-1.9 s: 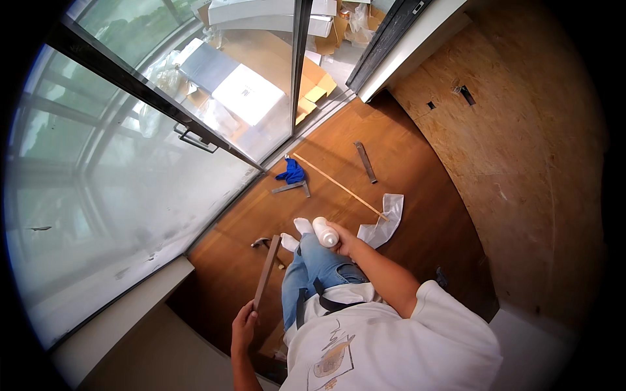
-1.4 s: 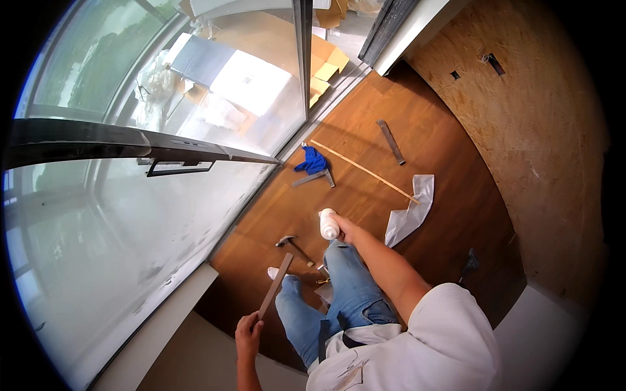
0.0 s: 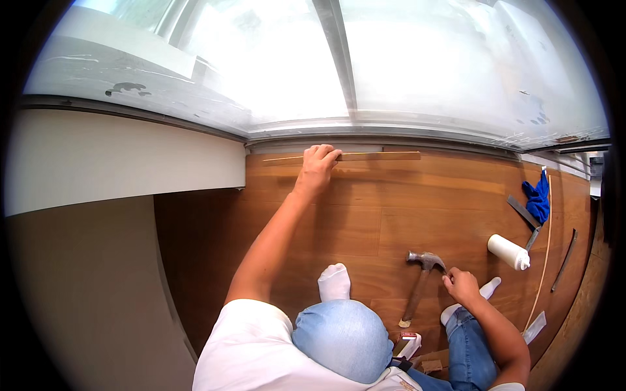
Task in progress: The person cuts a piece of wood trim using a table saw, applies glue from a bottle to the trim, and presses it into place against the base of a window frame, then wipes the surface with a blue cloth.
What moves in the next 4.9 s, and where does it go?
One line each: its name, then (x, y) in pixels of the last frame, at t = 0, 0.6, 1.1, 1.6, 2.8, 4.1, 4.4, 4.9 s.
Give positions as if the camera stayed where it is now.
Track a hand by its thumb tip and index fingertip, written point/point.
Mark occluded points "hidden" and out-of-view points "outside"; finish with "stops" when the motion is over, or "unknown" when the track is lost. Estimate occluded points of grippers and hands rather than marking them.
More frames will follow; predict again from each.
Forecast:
short brown wood trim strip: (342, 156) (314, 151) (313, 148) (314, 149) (317, 151) (301, 149) (299, 150) (305, 149)
left hand: (334, 162)/(339, 153) (300, 154)/(305, 144) (300, 152)/(306, 143) (301, 154)/(306, 144) (306, 154)/(312, 145) (289, 149)/(286, 147) stops
right hand: (445, 277)/(451, 278) (407, 166)/(406, 164) (391, 152)/(387, 146) (390, 153)/(386, 147) (394, 153)/(391, 147) (374, 157)/(365, 144) (366, 157)/(358, 144) (368, 158)/(360, 145)

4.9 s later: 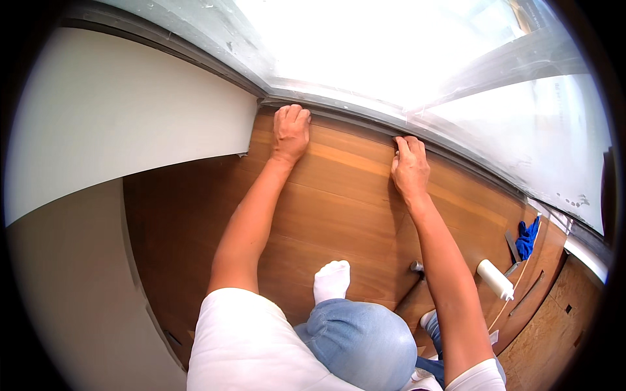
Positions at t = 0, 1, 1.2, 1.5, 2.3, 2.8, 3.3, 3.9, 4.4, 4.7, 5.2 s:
left hand: (308, 117)/(308, 115) (284, 119)/(288, 111) (283, 118)/(288, 110) (282, 120)/(289, 112) (286, 120)/(293, 113) (288, 121)/(294, 112) (311, 135)/(309, 113) (330, 140)/(317, 114) (307, 135)/(287, 111) (309, 138)/(287, 113) (303, 137)/(281, 113)
right hand: (401, 155)/(398, 139) (413, 159)/(407, 145) (409, 156)/(404, 144) (408, 154)/(405, 144) (370, 146)/(368, 131) (371, 148)/(368, 132) (392, 166)/(392, 140) stops

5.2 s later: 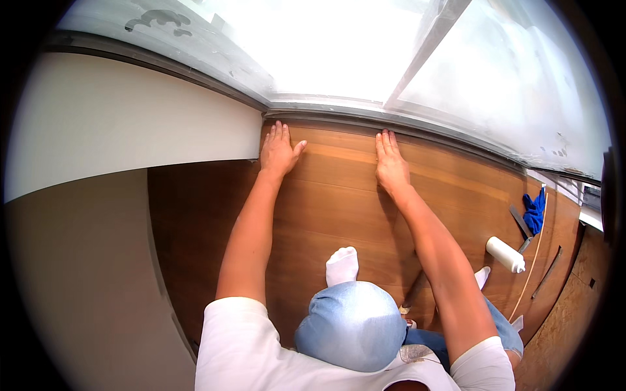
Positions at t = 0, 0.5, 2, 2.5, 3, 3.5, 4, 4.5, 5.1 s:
white glue bottle: (506, 254) (506, 254) (506, 254) (506, 254) (507, 253) (488, 215) (456, 193) (369, 160) (280, 129)
left hand: (303, 144)/(282, 127) (305, 146)/(284, 127) (331, 148)/(330, 133) (327, 153)/(332, 136) (328, 153)/(333, 135) (305, 174)/(304, 153) (291, 177)/(290, 159) stops
right hand: (383, 158)/(379, 135) (380, 167)/(378, 146) (384, 182)/(383, 173) (467, 233)/(465, 234) (487, 243)/(496, 247) (459, 236)/(475, 225) (477, 217)/(498, 181) (386, 174)/(402, 140) (304, 130)/(319, 111)

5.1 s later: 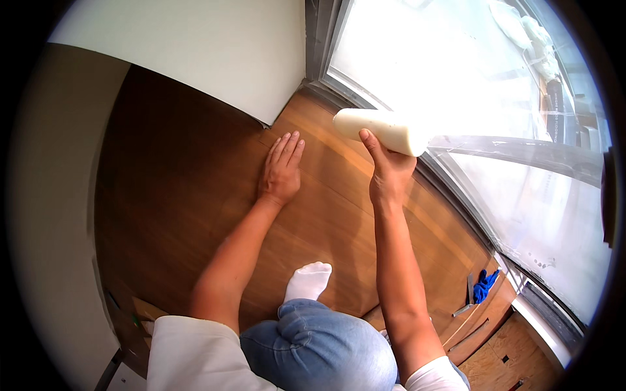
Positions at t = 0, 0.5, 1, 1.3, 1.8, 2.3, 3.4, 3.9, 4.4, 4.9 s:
white glue bottle: (379, 130) (339, 114) (324, 105) (333, 111) (396, 153) (447, 201) (466, 262) stops
right hand: (369, 134)/(388, 121) (343, 116)/(359, 106) (336, 99)/(346, 94) (346, 106)/(359, 99) (397, 151)/(410, 143) (440, 197)/(450, 193) (450, 253)/(446, 246) (409, 201)/(430, 194) (373, 177)/(395, 164) (328, 144)/(350, 127)

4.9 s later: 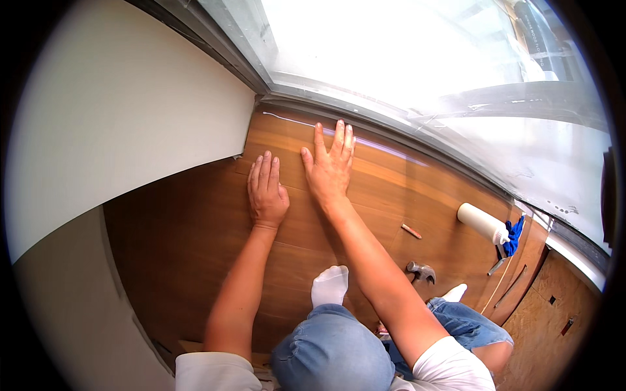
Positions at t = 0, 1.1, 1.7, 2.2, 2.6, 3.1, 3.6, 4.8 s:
white glue bottle: (483, 223) (483, 223) (483, 223) (483, 223) (483, 223) (483, 223) (483, 223) (522, 260)
blue cloth: (513, 237) (513, 237) (513, 237) (513, 237) (513, 237) (513, 237) (511, 234) (504, 258)
left hand: (276, 183)/(276, 157) (276, 180)/(276, 157) (262, 180)/(266, 156) (260, 179)/(264, 154) (252, 174)/(258, 151) (390, 199)/(414, 177) (459, 236)/(471, 202) (505, 269)/(512, 250)
right hand: (305, 149)/(320, 125) (308, 162)/(310, 144) (424, 185)/(428, 167) (422, 182)/(425, 167) (428, 267)/(427, 253) (499, 270)/(506, 261) (506, 234)/(520, 223) (517, 228)/(523, 219)

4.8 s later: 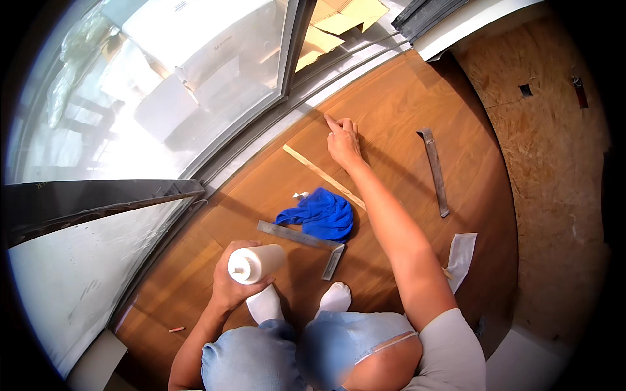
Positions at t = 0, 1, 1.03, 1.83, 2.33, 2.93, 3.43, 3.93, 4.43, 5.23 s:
white glue bottle: (255, 264) (337, 158) (344, 156) (427, 80) (361, 92) (241, 209) (129, 300) (130, 292) (154, 263) (248, 174)
long pale wood strip: (352, 198) hidden hidden (381, 205) (362, 201) (362, 201) hidden hidden hidden hidden
left hand: (271, 281)/(255, 249) (340, 156)/(331, 152) (344, 152)/(337, 149) (333, 184)/(336, 179) (291, 239)/(290, 227) (189, 293)/(188, 293) (182, 344)/(183, 345) stops
right hand: (330, 134)/(324, 115) (386, 185)/(364, 162) (389, 182)/(368, 158) (417, 90)/(423, 61) (355, 112)/(353, 67) (266, 222)/(212, 178) (141, 303)/(114, 277) (138, 296)/(117, 274) (160, 267)/(142, 238) (248, 178)/(253, 159)

